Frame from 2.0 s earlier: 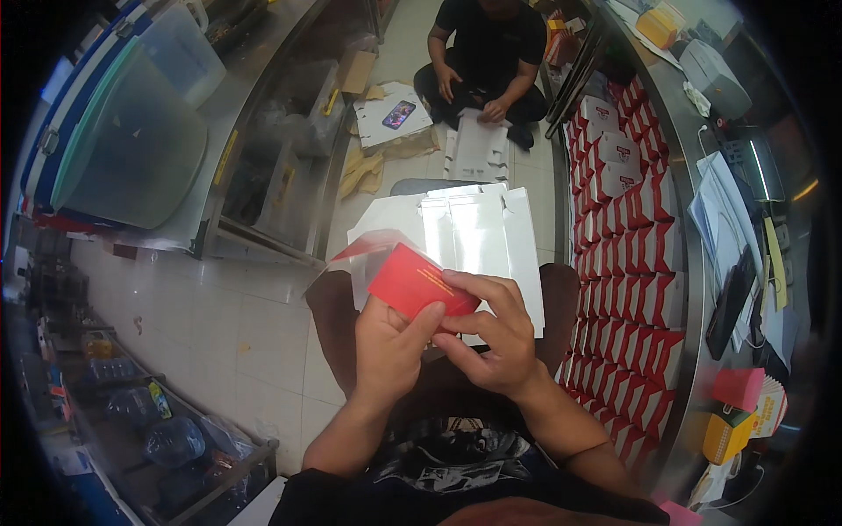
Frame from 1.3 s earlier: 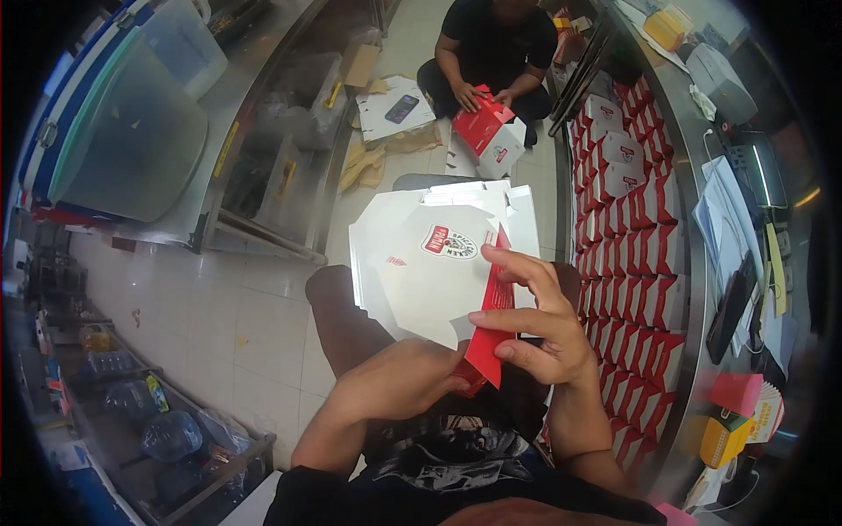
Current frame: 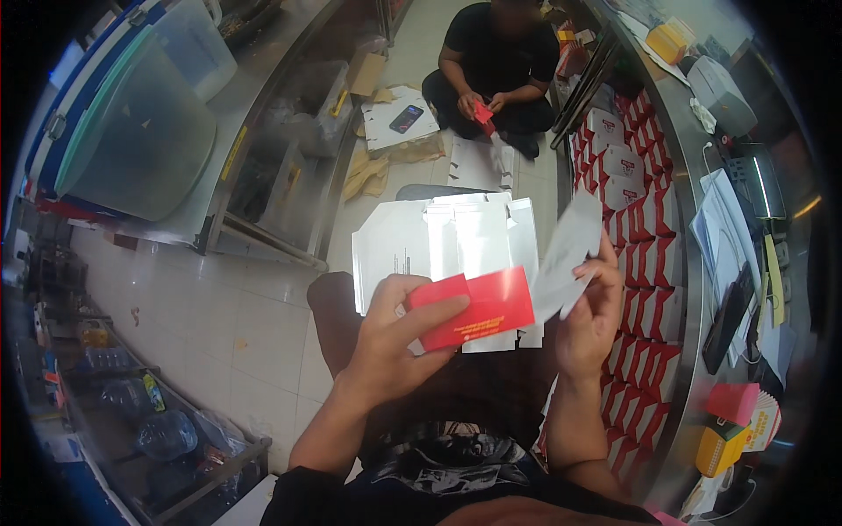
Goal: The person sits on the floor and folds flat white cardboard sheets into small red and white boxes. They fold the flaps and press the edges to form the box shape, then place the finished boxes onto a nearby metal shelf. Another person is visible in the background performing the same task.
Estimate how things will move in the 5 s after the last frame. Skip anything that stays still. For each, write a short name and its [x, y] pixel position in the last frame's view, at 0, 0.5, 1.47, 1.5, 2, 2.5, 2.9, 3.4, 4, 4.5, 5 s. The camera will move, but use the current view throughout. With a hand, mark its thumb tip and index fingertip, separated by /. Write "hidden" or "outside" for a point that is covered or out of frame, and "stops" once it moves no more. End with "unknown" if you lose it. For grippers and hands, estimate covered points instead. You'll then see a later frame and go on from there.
red and white cardboard box: [500, 296] [494, 277] [460, 270] [462, 272] [455, 295] [457, 322] [491, 276] [398, 249] [409, 292] [414, 284] [418, 263]
left hand: [456, 347]/[464, 301] [449, 339]/[479, 317] [406, 313]/[405, 283] [404, 313]/[397, 285] [401, 319]/[372, 298] [400, 334]/[373, 312] [341, 280]/[334, 251] [359, 276]/[372, 253] [396, 289]/[387, 262] [407, 267]/[418, 249] [420, 267]/[427, 247]
right hand: [567, 298]/[573, 275] [505, 301]/[529, 274] [537, 301]/[537, 273] [552, 286]/[561, 249] unknown

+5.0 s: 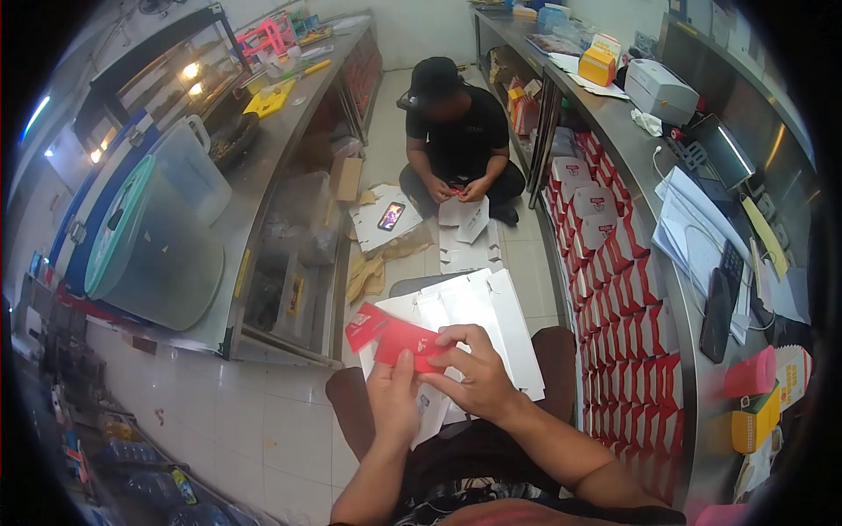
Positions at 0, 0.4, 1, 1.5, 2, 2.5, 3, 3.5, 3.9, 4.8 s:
red and white cardboard box: [405, 350] [425, 360] [425, 353] [459, 363] [475, 345] [480, 334] [475, 342] [479, 382] [492, 388] [459, 429]
left hand: [407, 353]/[411, 335] [428, 406]/[433, 400] [422, 390]/[427, 368] [448, 373]/[436, 347] [454, 380]/[435, 351] [460, 376]/[434, 350] [455, 384]/[428, 353] [450, 404]/[439, 380] [441, 408]/[454, 388] [429, 400]/[430, 388]
right hand: [429, 381]/[435, 363] [457, 391]/[448, 343] [439, 390]/[450, 389] [464, 388]/[466, 379] [469, 395]/[474, 375] [485, 381]/[489, 359] [462, 408]/[466, 370] [520, 354]/[548, 309] [542, 335]/[542, 318] [481, 394]/[476, 391]

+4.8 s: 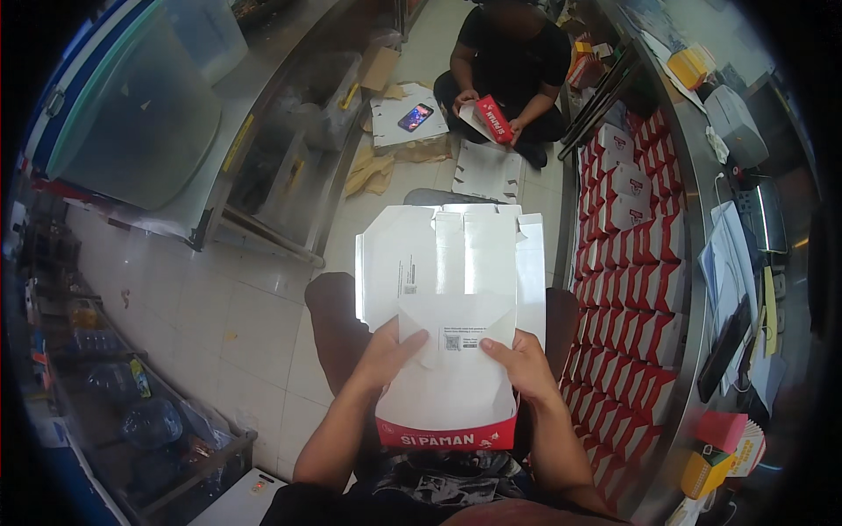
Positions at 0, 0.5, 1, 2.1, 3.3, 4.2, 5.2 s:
red and white cardboard box: [450, 375] [479, 345] [455, 323] [492, 313] [456, 323] stops
left hand: [426, 335]/[428, 319] [407, 364]/[422, 303] [418, 324]/[421, 309] [420, 334]/[409, 293] [398, 308]/[395, 282] [400, 317]/[398, 294] [394, 308]/[395, 291]
right hand: [484, 343]/[477, 337] [523, 317]/[535, 288] [519, 331]/[527, 287] [539, 309]/[535, 285] [491, 331]/[504, 291] [509, 336]/[513, 295] [499, 309]/[526, 281]

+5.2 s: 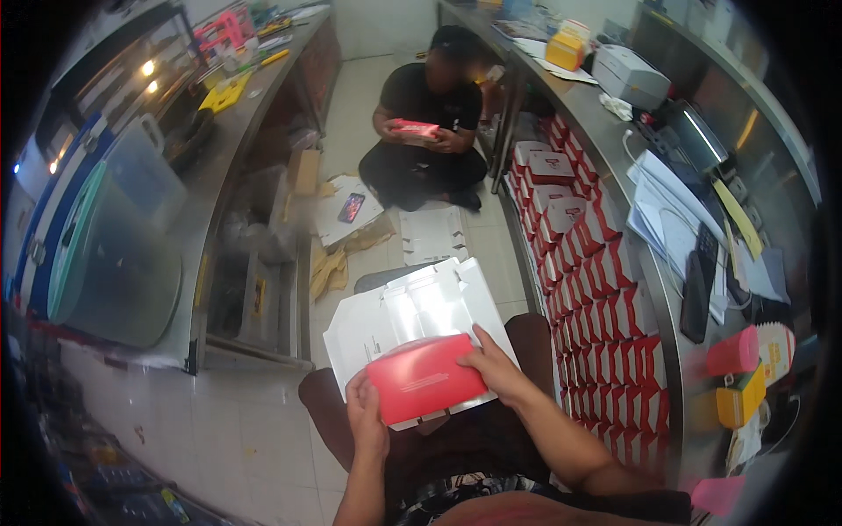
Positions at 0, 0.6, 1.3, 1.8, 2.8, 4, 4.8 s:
red and white cardboard box: [425, 379] [405, 374] [425, 392] [436, 342] [403, 337] [419, 341] [419, 341]
left hand: [367, 385]/[366, 371] [346, 393]/[362, 369] [401, 393]/[391, 369] [386, 386]/[381, 351] [396, 368]/[379, 352] [409, 325]/[330, 231] [381, 373]/[353, 355]
right hand: [458, 354]/[478, 319] [448, 389]/[438, 339] [458, 396]/[452, 358] [452, 375]/[472, 336] [524, 320]/[542, 309] [488, 235]/[528, 170] [522, 321]/[537, 314]

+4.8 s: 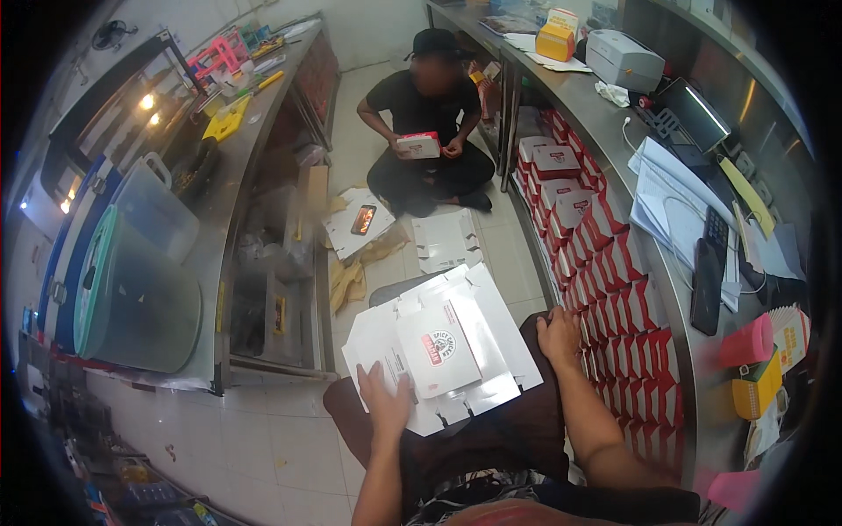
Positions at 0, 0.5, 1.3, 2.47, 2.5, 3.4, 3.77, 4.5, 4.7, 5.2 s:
red and white cardboard box: [438, 350] [438, 348] [441, 358] [490, 237] [497, 225] [585, 194] stops
left hand: [402, 380]/[374, 364] [439, 388]/[419, 378] [414, 385]/[405, 381] [463, 280]/[435, 267] [468, 264]/[441, 252] [579, 214]/[558, 200] [577, 204]/[560, 197] [552, 179]/[532, 176] [555, 174]/[542, 185] [556, 177]/[554, 187]
right hand: [540, 321]/[555, 313] [541, 318]/[556, 313] [545, 318]/[556, 315] [536, 339]/[565, 314] [538, 338]/[566, 314] [539, 324]/[556, 311] stops

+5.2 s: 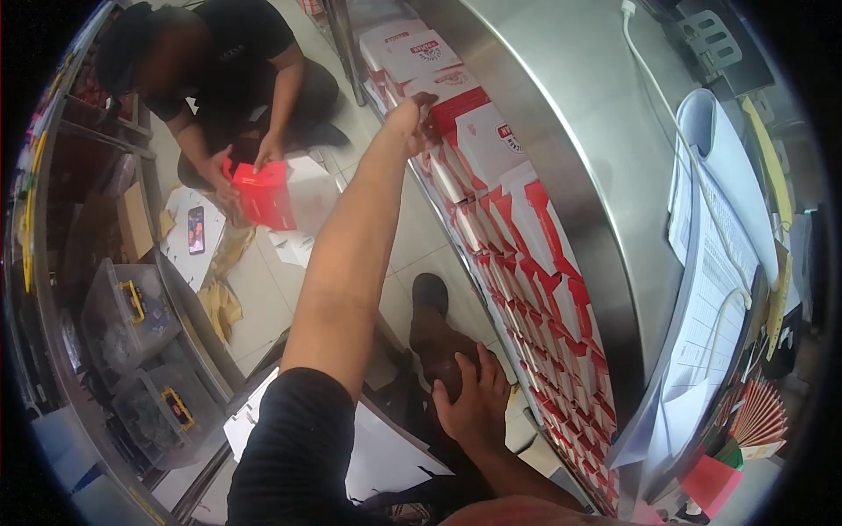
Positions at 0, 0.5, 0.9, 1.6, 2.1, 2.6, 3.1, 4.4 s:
red and white cardboard box blank: [379, 454] [379, 454] [379, 454] [379, 454] [317, 469] [300, 515] outside outside
red and white cardboard box: [442, 88] [456, 101] [446, 108] stops
left hand: [435, 95]/[435, 108] [435, 124]/[421, 124] [328, 229]/[318, 205] [301, 485]/[273, 475] [302, 486]/[272, 482] outside/[282, 515] outside outside
right hand: [442, 386]/[464, 355] [439, 386]/[461, 358] [441, 369]/[461, 345] [404, 377]/[409, 343] [384, 416]/[380, 386] outside/[357, 521] outside outside

